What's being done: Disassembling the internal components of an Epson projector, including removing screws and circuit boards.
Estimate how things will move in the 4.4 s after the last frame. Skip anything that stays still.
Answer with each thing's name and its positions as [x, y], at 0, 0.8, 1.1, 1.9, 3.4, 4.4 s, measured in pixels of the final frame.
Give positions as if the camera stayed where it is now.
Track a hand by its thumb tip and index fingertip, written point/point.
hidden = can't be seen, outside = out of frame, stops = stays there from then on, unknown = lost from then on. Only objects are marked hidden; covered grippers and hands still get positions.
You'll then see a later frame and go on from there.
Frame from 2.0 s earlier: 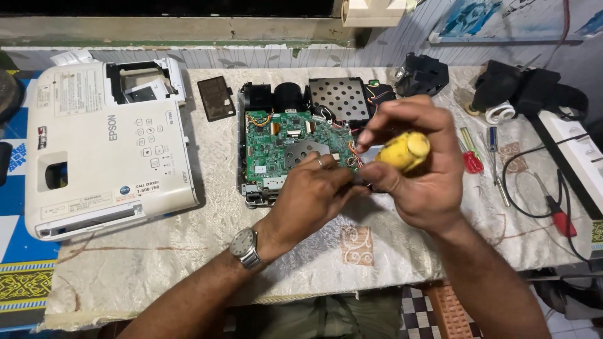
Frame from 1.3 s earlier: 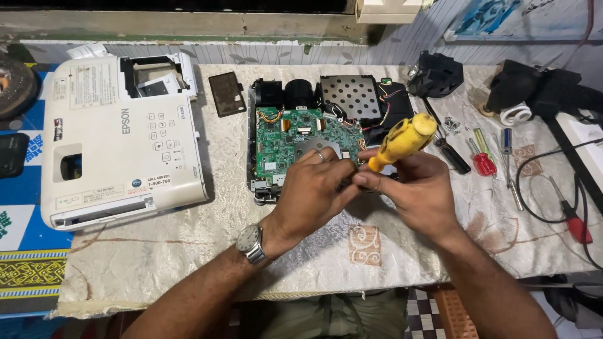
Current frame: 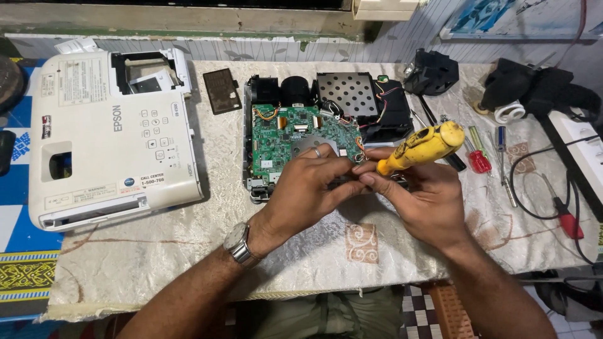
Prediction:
yellow-handled screwdriver: [399, 160] [393, 161] [394, 161] [390, 163] [377, 155] [367, 153]
right hand: [368, 177]/[367, 156] [362, 177]/[362, 155] [362, 178]/[362, 156] [361, 176]/[361, 154] [358, 181]/[359, 142] [356, 172]/[357, 155]

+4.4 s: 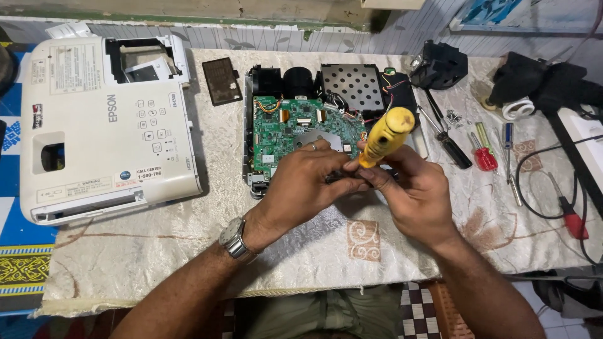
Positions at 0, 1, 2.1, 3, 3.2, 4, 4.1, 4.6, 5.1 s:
yellow-handled screwdriver: [375, 150] [517, 94] outside [339, 122] [311, 137] [289, 147] [288, 147] [256, 171] [273, 153]
left hand: [365, 185]/[356, 178] [367, 177]/[375, 163] [471, 105]/[473, 111] [299, 190]/[293, 181] [288, 190]/[289, 176] [280, 191]/[281, 177] [280, 192]/[280, 178] [273, 193]/[286, 172] [283, 182]/[272, 175]
right hand: [363, 169]/[364, 152] [457, 133]/[466, 97] outside [315, 155]/[310, 121] [292, 149]/[313, 78] [271, 163]/[286, 110] [270, 161]/[282, 108] [264, 178]/[240, 145] [265, 197]/[263, 134]

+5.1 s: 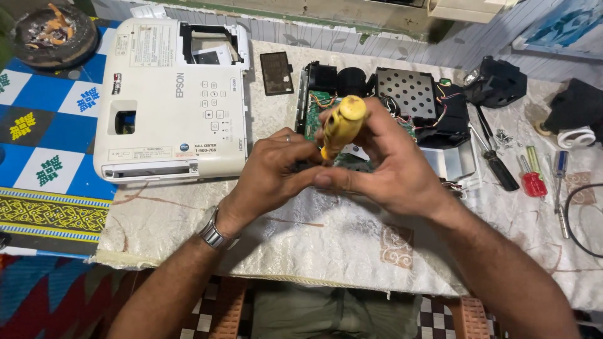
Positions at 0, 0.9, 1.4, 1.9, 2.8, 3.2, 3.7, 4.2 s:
yellow-handled screwdriver: [334, 139] [337, 137] [345, 140] [407, 125] [377, 157] stops
left hand: [332, 171]/[320, 164] [331, 182]/[333, 170] [331, 178]/[323, 171] [323, 184]/[328, 169] [300, 183]/[302, 167] stops
right hand: [322, 180]/[325, 120] [330, 164]/[330, 136] [332, 174]/[330, 133] [372, 163]/[379, 128] [351, 178]/[349, 155] stops

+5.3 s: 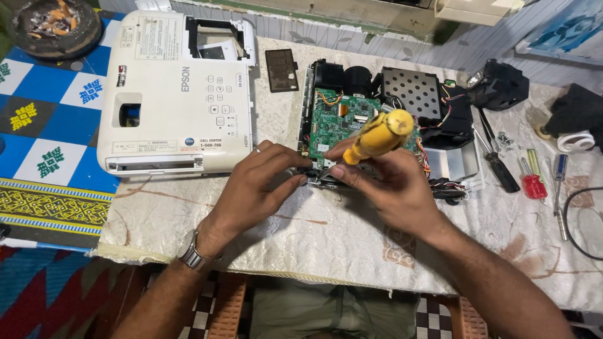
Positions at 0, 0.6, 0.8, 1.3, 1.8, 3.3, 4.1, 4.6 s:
yellow-handled screwdriver: [363, 148] [358, 152] [362, 140] [376, 151] [380, 163] [378, 157] [351, 131] [364, 148]
right hand: [336, 175]/[332, 159] [334, 176]/[330, 157] [334, 169]/[331, 141] [348, 174]/[340, 149] [348, 178]/[342, 168] [348, 176]/[339, 162] [326, 171]/[324, 146] [340, 172]/[335, 164]

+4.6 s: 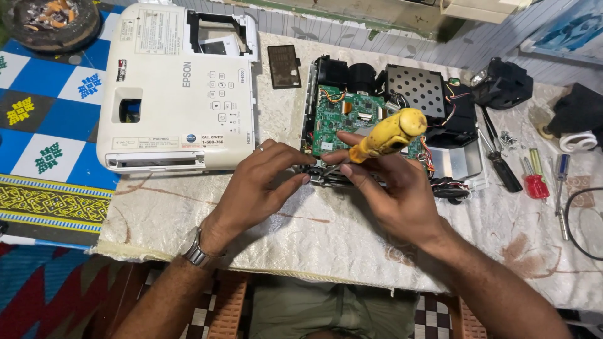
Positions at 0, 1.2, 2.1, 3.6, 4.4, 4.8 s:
yellow-handled screwdriver: [369, 147] [415, 204] [469, 200] [519, 194] [545, 197] [575, 192]
left hand: [309, 178]/[313, 163] [309, 176]/[316, 163] [320, 190]/[320, 190] [319, 183]/[311, 188] [330, 190]/[324, 182] [325, 191]/[321, 182]
right hand: [345, 171]/[340, 162] [368, 201]/[370, 194] [404, 192]/[417, 189] [440, 185]/[456, 182] [463, 185]/[479, 183] [487, 177]/[502, 175]

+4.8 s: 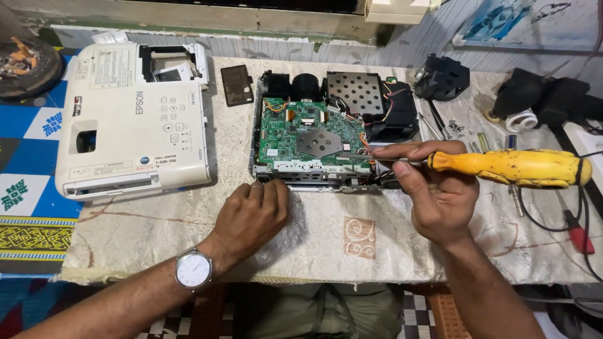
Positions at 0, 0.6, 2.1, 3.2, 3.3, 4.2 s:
yellow-handled screwdriver: [469, 164] [490, 151] [466, 156] [451, 159] [450, 160] [339, 181]
left hand: [276, 195]/[272, 187] [280, 186]/[274, 187] [262, 191]/[272, 181] [279, 196]/[272, 182] [273, 187]/[271, 188] [262, 205]/[255, 210]
right hand: [399, 161]/[411, 158] [418, 152]/[435, 143] [400, 158]/[414, 152] [392, 164]/[403, 157] [390, 165]/[401, 158] [302, 191]/[301, 185]

